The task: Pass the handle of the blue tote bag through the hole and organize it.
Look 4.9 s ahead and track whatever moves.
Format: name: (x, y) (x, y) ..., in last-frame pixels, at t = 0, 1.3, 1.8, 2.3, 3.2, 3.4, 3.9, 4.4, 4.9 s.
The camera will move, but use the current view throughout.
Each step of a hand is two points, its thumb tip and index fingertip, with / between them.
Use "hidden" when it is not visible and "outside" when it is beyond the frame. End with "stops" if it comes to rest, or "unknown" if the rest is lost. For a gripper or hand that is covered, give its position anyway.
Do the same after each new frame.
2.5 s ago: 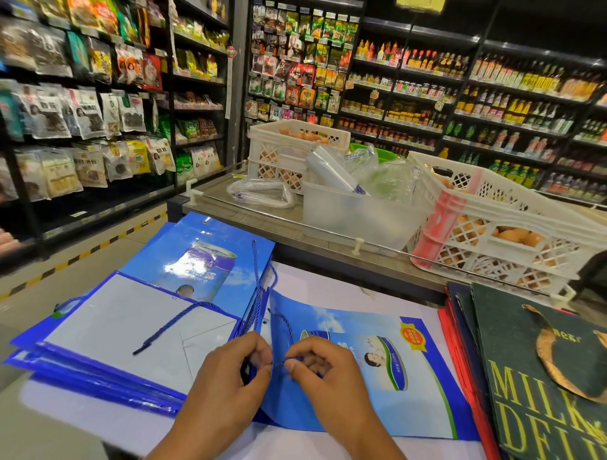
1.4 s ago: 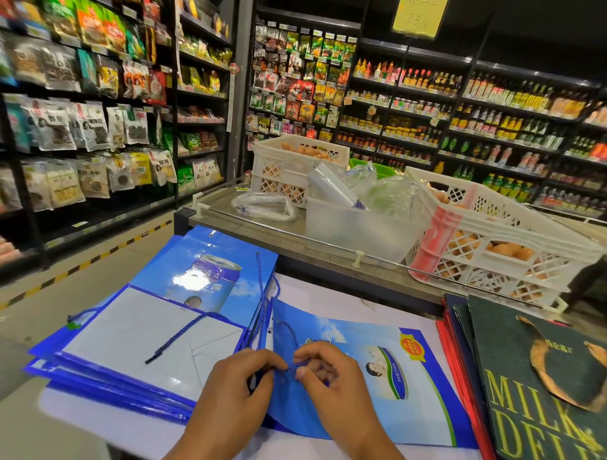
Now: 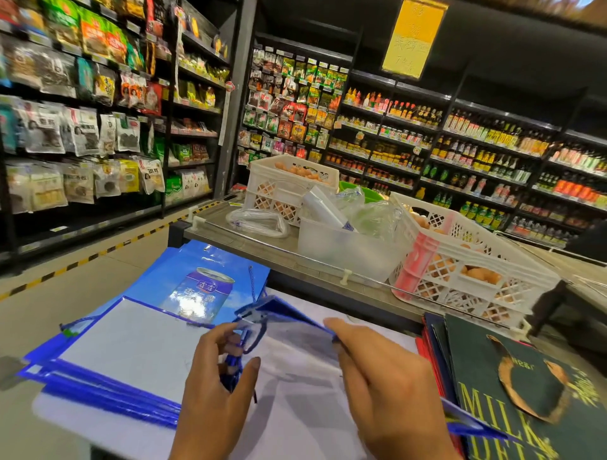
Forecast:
blue paper tote bag with rope handles: (351, 356) (338, 379) (344, 379) (353, 383) (354, 388) (354, 388) (349, 394) stops
left hand: (259, 359)/(239, 327) (261, 372)/(258, 342) (264, 375)/(264, 352) (265, 372)/(272, 370) (289, 360)/(288, 349) (272, 347)/(276, 340) (270, 374)/(272, 341) (262, 366)/(262, 349) (263, 371)/(258, 362)
right hand: (344, 343)/(329, 319) (302, 351)/(279, 318) (267, 380)/(259, 371) (305, 364)/(299, 339) (292, 356)/(288, 360) (299, 355)/(291, 359) (297, 361)/(286, 359) (277, 375)/(278, 371) (274, 367)/(271, 367)

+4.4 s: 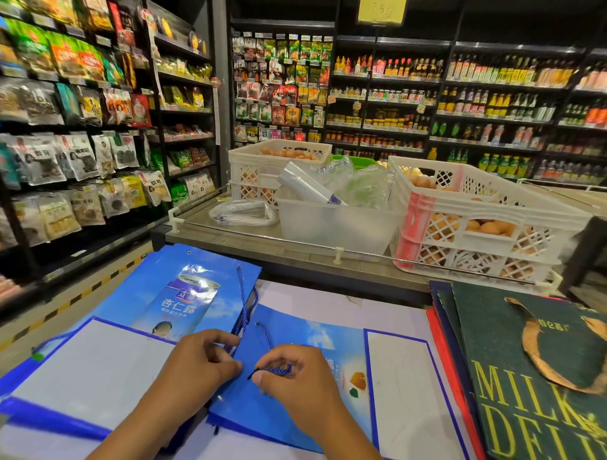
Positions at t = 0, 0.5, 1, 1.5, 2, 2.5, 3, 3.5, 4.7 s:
blue paper tote bag with rope handles: (341, 384) (339, 380) (338, 378) (339, 378) (342, 378) (339, 383) (338, 386) (335, 388) (317, 376)
left hand: (240, 367)/(239, 348) (241, 372)/(235, 362) (233, 372)/(238, 359) (235, 373)/(241, 358) (224, 373)/(244, 358) (233, 381)/(238, 377) (232, 387)/(240, 382) (232, 382)/(231, 376) (232, 369)/(247, 374)
right hand: (253, 375)/(253, 371) (251, 366)/(245, 367) (243, 361)/(237, 359) (246, 359)/(240, 357) (245, 366)/(245, 367) (245, 381)/(246, 377) (245, 377)/(245, 374) (246, 376)/(246, 377) unknown

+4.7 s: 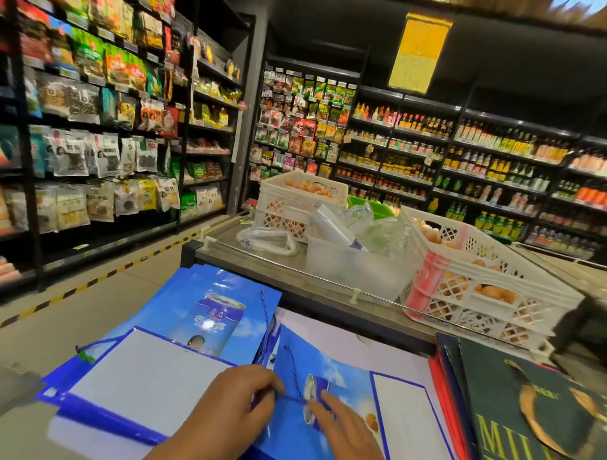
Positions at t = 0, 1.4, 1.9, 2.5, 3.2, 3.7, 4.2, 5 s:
blue paper tote bag with rope handles: (349, 410) (511, 416) (527, 435) (549, 445) outside (537, 456) (546, 435) (532, 408)
blue paper tote bag with rope handles: (185, 346) (185, 346) (185, 346) (185, 346) (185, 346) (185, 346) (185, 346) (227, 357)
left hand: (273, 392)/(288, 399) (426, 385)/(423, 378) (477, 406)/(461, 400) (505, 443)/(511, 411) (530, 459)/(506, 417) (540, 444)/(521, 396) (391, 357)/(401, 323) (245, 400)/(236, 401)

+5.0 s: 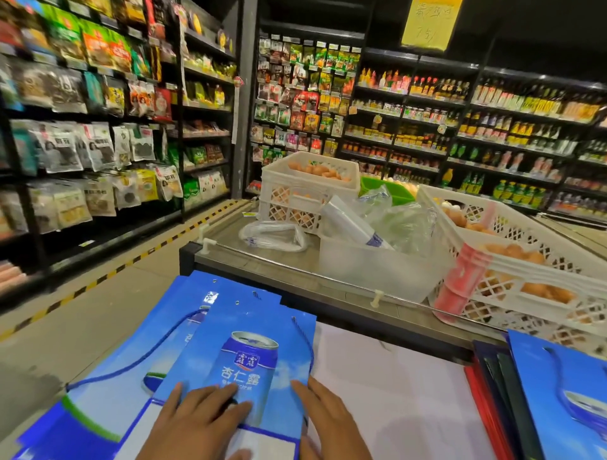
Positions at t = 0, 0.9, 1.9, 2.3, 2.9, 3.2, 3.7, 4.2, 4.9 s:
blue paper tote bag with rope handles: (232, 398) (284, 419) (243, 416) (301, 417) (345, 415) (351, 416) (355, 415) (367, 417) (373, 425)
left hand: (257, 453)/(248, 445) (307, 375)/(300, 320) (249, 358)/(236, 346) (244, 339)/(248, 334) (285, 384)/(286, 345) (277, 399)/(282, 366) (280, 423)/(289, 396) (299, 426)/(294, 380) (293, 442)/(290, 415)
right hand: (293, 416)/(291, 377) (351, 440)/(335, 377) (380, 385)/(366, 405) (447, 406)/(428, 405) outside/(348, 441) (361, 450)/(363, 450) (376, 423)/(378, 423) (319, 425)/(315, 426) (322, 436)/(324, 445)

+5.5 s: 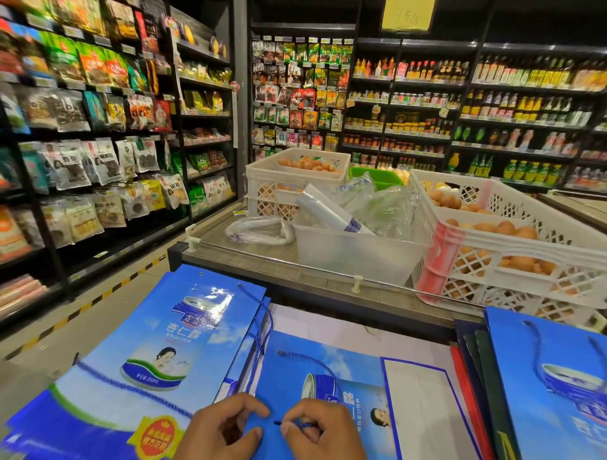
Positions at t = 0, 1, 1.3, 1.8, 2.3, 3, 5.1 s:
blue paper tote bag with rope handles: (362, 410) (366, 413) (365, 415) (368, 415) (369, 414) (372, 421) (352, 394)
left hand: (264, 430)/(268, 417) (265, 428)/(266, 419) (259, 427)/(267, 421) (253, 434)/(265, 422) (255, 434)/(269, 419) (272, 441)/(283, 420) (273, 394)/(281, 375)
right hand: (280, 423)/(279, 431) (264, 422)/(266, 432) (263, 424)/(266, 422) (264, 432)/(269, 422) (264, 433)/(275, 433) (269, 442)/(277, 440) unknown

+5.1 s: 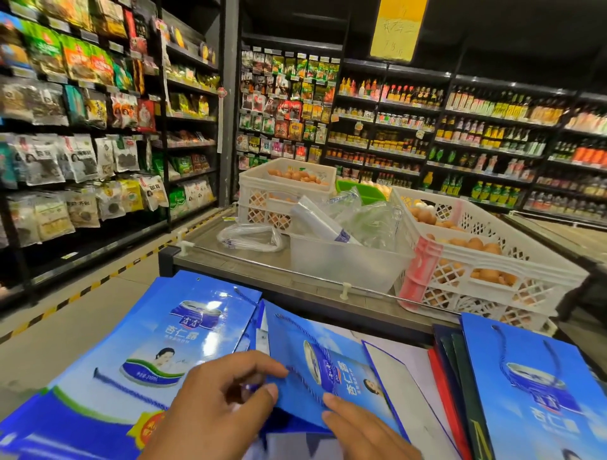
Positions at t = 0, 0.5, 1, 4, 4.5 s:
blue paper tote bag with rope handles: (356, 384) (339, 379) (327, 361) hidden hidden
left hand: (284, 386)/(293, 368) (267, 389)/(254, 324) (215, 369)/(201, 369) unknown

